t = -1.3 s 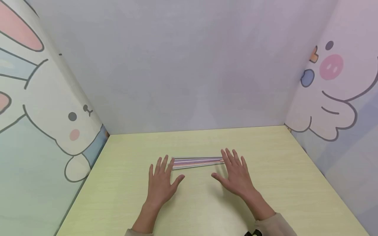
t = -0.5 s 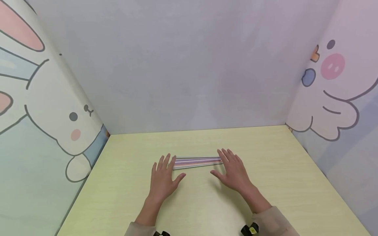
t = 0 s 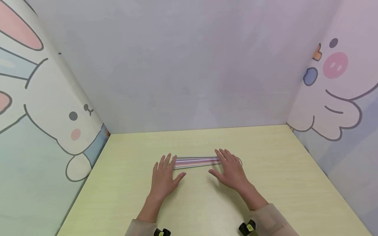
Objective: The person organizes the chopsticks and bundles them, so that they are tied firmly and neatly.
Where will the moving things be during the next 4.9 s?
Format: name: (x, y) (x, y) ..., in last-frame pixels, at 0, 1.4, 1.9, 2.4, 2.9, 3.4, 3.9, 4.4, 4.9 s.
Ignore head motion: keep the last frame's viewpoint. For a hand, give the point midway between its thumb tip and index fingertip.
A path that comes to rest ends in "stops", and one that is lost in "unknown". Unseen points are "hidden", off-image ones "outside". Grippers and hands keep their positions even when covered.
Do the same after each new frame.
right hand: (213, 162) (208, 161) (204, 160) (202, 161) (204, 161) (204, 164) stops

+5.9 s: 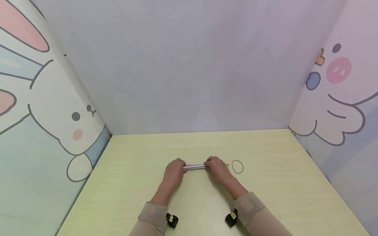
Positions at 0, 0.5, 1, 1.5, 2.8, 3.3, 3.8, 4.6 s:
left hand: (185, 171) (186, 172) (185, 173) (186, 173) (183, 173) (184, 173) (183, 174) (176, 161)
right hand: (205, 169) (205, 170) (207, 169) (206, 172) (207, 171) (207, 171) (207, 172) (210, 161)

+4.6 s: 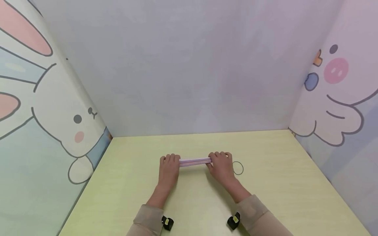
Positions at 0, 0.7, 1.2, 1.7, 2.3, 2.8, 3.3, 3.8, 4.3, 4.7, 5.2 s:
bundle of pastel chopsticks: (197, 162) (192, 158) (191, 157) (190, 157) stops
dark elastic band: (237, 168) (237, 168) (237, 168) (237, 168) (237, 168) (237, 168) (237, 168) (237, 168) (237, 168) (236, 166) (232, 155)
left hand: (176, 162) (173, 154) (178, 155) (173, 156) (169, 156) stops
right hand: (210, 162) (211, 149) (216, 141) (215, 142) (220, 146) (229, 158) (234, 161) (236, 163) (240, 163) (238, 161) (235, 149)

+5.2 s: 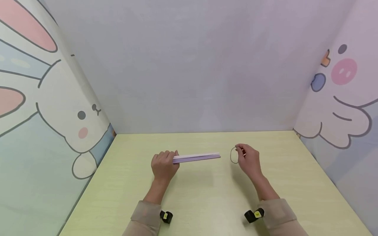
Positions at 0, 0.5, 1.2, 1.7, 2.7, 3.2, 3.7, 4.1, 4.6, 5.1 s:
bundle of pastel chopsticks: (190, 158) (191, 154) (187, 148) (188, 150) (190, 154) (191, 156) (190, 157) (191, 157) (185, 154) (184, 151)
dark elastic band: (235, 155) (222, 152) (213, 151) (212, 155) (210, 156) (215, 157) (214, 157) (214, 157) (209, 154) (203, 156)
left hand: (173, 155) (175, 150) (169, 148) (169, 150) (171, 153) (172, 154) (171, 154) (171, 154) (166, 152) (165, 154)
right hand: (238, 149) (225, 145) (215, 159) (203, 171) (211, 160) (225, 159) (218, 157) (213, 160) (215, 160) (194, 178)

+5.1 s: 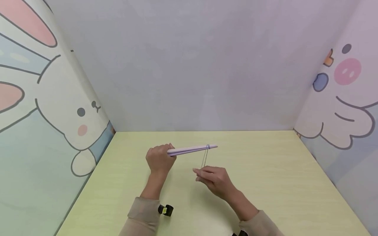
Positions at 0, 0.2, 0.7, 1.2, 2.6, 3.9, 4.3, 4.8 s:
bundle of pastel chopsticks: (185, 150) (185, 150) (187, 152) (188, 152) (188, 156) (192, 156) stops
dark elastic band: (206, 155) (207, 154) (210, 153) (213, 152) (214, 156) stops
left hand: (167, 152) (167, 152) (168, 153) (169, 153) (169, 153) (174, 152) stops
right hand: (195, 177) (200, 172) (212, 158) (214, 156) (215, 157) (216, 159) (214, 161) (218, 160)

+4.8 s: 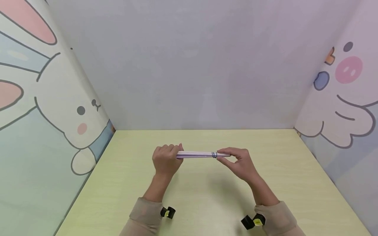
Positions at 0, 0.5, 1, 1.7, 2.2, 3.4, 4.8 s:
dark elastic band: (214, 155) (216, 160) (211, 156) (211, 158) (208, 157) (204, 156) (203, 158)
left hand: (177, 150) (182, 154) (178, 151) (182, 153) (181, 152) (180, 152) (185, 153)
right hand: (218, 159) (213, 164) (216, 161) (207, 162) (208, 160) (208, 161) (203, 163)

